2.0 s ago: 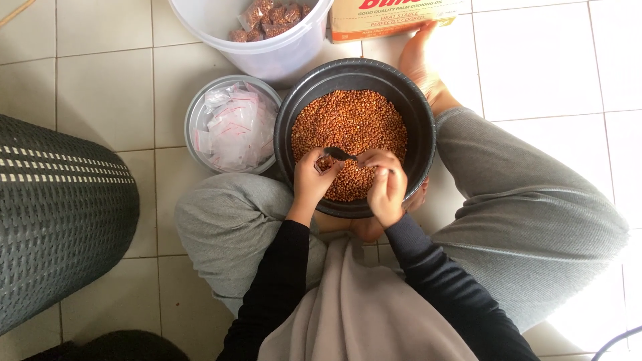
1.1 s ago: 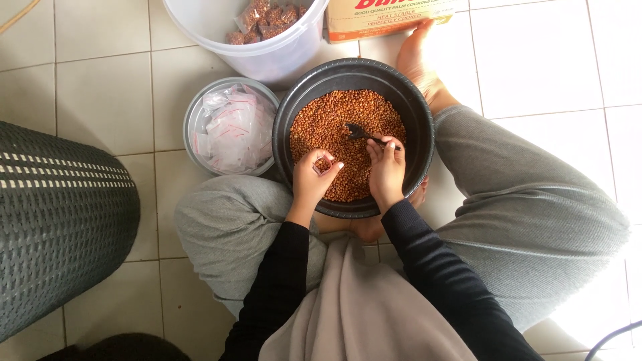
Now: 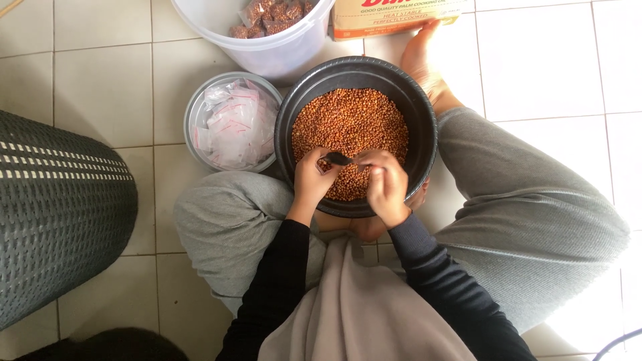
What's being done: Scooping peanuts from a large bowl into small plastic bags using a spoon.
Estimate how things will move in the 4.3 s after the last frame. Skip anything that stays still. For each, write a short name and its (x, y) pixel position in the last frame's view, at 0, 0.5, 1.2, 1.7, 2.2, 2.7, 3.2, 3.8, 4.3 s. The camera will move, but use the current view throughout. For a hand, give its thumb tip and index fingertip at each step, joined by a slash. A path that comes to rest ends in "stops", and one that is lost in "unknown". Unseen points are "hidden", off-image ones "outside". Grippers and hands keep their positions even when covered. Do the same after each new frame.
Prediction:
black plastic spoon: (354, 161) (383, 137) (366, 147) (365, 149) (358, 160) (361, 161) (379, 142) (370, 145) (373, 146)
right hand: (380, 163)/(363, 162) (409, 143)/(401, 142) (389, 151)/(383, 149) (398, 151)/(389, 149) (391, 164)/(377, 162) (396, 168)/(382, 164) (404, 144)/(396, 142) (404, 144)/(393, 142) (405, 154)/(390, 150)

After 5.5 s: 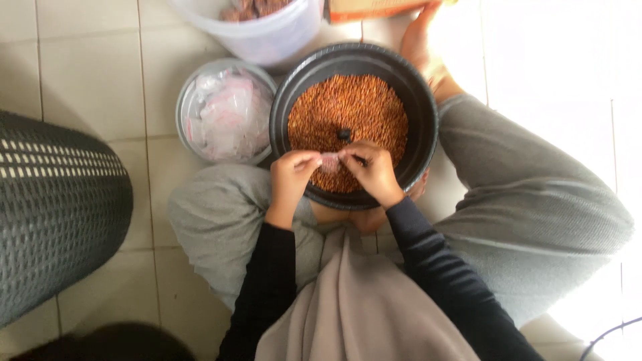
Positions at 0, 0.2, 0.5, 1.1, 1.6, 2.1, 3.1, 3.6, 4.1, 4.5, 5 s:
left hand: (321, 160)/(319, 154) (320, 160)/(319, 154) (322, 158)/(320, 153) (330, 164)/(328, 156) (331, 159)/(330, 153) (339, 154)/(339, 148) (334, 153)/(333, 149) (337, 153)/(335, 149) (325, 151)/(324, 146) (333, 153)/(330, 148) (335, 156)/(332, 148)
right hand: (341, 154)/(338, 152) (341, 155)/(339, 151) (336, 158)/(337, 152) (333, 164)/(333, 156) (337, 159)/(338, 156) (337, 160)/(340, 151) (333, 160)/(335, 153) (333, 156)/(336, 150) (339, 152)/(342, 147) (343, 148)/(344, 144) (342, 158)/(341, 152)

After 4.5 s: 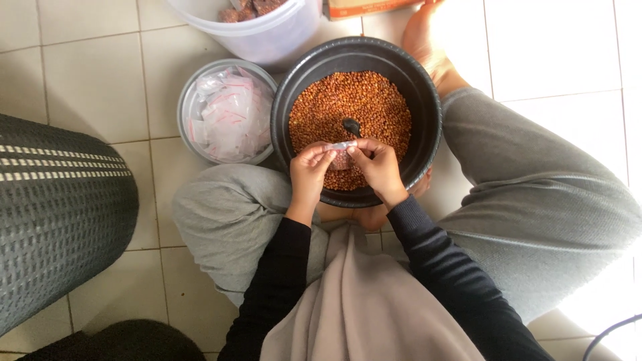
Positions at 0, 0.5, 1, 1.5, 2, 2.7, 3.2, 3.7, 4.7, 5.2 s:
small clear zip bag: (340, 157) (341, 157) (345, 161) (345, 162) (345, 159) outside outside stops
left hand: (336, 151)/(333, 145) (338, 153)/(335, 146) (340, 157)/(340, 151) (340, 157)/(340, 153) (337, 155)/(340, 151) (261, 2)/outside (195, 78)/(193, 63) (105, 131)/(130, 112) (275, 78)/(271, 72) (269, 89)/(272, 94)
right hand: (346, 146)/(347, 142) (345, 156)/(344, 149) (349, 156)/(345, 150) (349, 156)/(347, 151) (348, 155)/(347, 149) (353, 143)/(345, 148) (349, 142)/(340, 145) (345, 145)/(338, 149) (335, 166)/(342, 146) (344, 157)/(344, 147)

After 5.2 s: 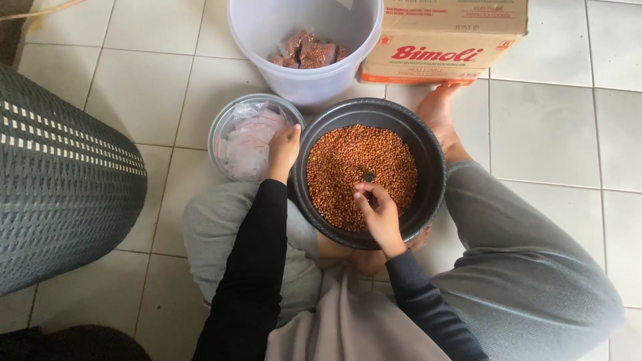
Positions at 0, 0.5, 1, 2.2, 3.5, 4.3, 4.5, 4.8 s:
black plastic spoon: (369, 182) (369, 182) (369, 182) (369, 182) (406, 169) (369, 191) (386, 181) (387, 191)
small clear zip bag: (281, 135) (369, 179) (355, 199) (352, 205) (332, 189) (318, 182) (324, 184) (340, 190)
left hand: (298, 124)/(298, 130) (360, 198)/(368, 191) (374, 208)/(371, 182) (356, 202)/(355, 203) (340, 173)/(329, 161) (299, 161)/(302, 158) (335, 173)/(326, 168) (349, 191)/(349, 186)
right hand: (357, 195)/(358, 187) (360, 187)/(366, 172) (341, 204)/(349, 203) (357, 204)/(355, 202) (439, 182)/(429, 168) (403, 197)/(391, 193) (431, 189)/(414, 184) (434, 191)/(413, 188)

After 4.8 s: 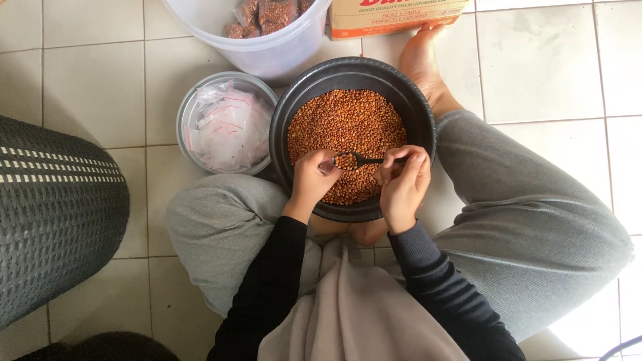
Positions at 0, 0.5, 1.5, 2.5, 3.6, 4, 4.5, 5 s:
black plastic spoon: (373, 160) (365, 168) (374, 158) (374, 164) (362, 182) (372, 150) (360, 165) (414, 127)
small clear zip bag: (326, 165) (329, 169) (303, 159) (329, 169) (302, 151) (297, 151) (301, 151) (305, 153)
left hand: (336, 165)/(335, 160) (338, 169)/(339, 158) (288, 138)/(288, 131) (347, 170)/(344, 160) (322, 146)/(309, 138) (317, 143)/(305, 138) (320, 145)/(309, 139) (323, 146)/(313, 139)
right hand: (423, 154)/(401, 154) (405, 163)/(381, 165) (410, 140)/(390, 138) (423, 158)/(394, 152) (369, 155)/(361, 165) (399, 143)/(387, 145) (372, 150)/(362, 154) (434, 135)/(424, 124)

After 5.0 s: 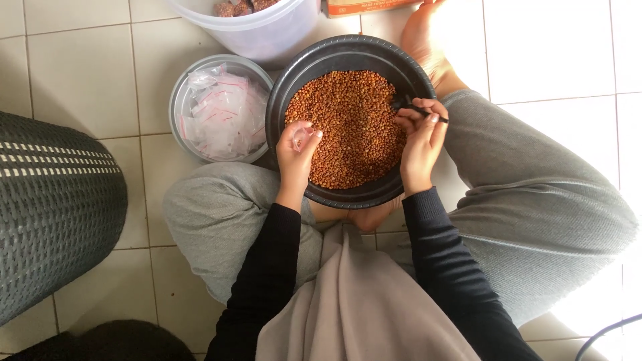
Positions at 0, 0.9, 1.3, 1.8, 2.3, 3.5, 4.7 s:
black plastic spoon: (416, 108) (380, 138) (357, 147) (380, 121) (370, 134) (345, 132) (362, 130)
small clear zip bag: (303, 138) (320, 147) (319, 148) (316, 142) (317, 144) (314, 145) (306, 142)
left hand: (322, 130)/(311, 123) (337, 147)/(331, 140) (339, 146)/(333, 142) (340, 143)/(327, 128) (340, 143)/(326, 132) (336, 141)/(325, 136) (324, 135)/(314, 130)
right hand: (438, 116)/(427, 105) (419, 132)/(397, 131) (382, 157)/(361, 153) (403, 127)/(393, 120) (404, 128)/(387, 130) (366, 138)/(356, 130) (385, 136)/(380, 134)

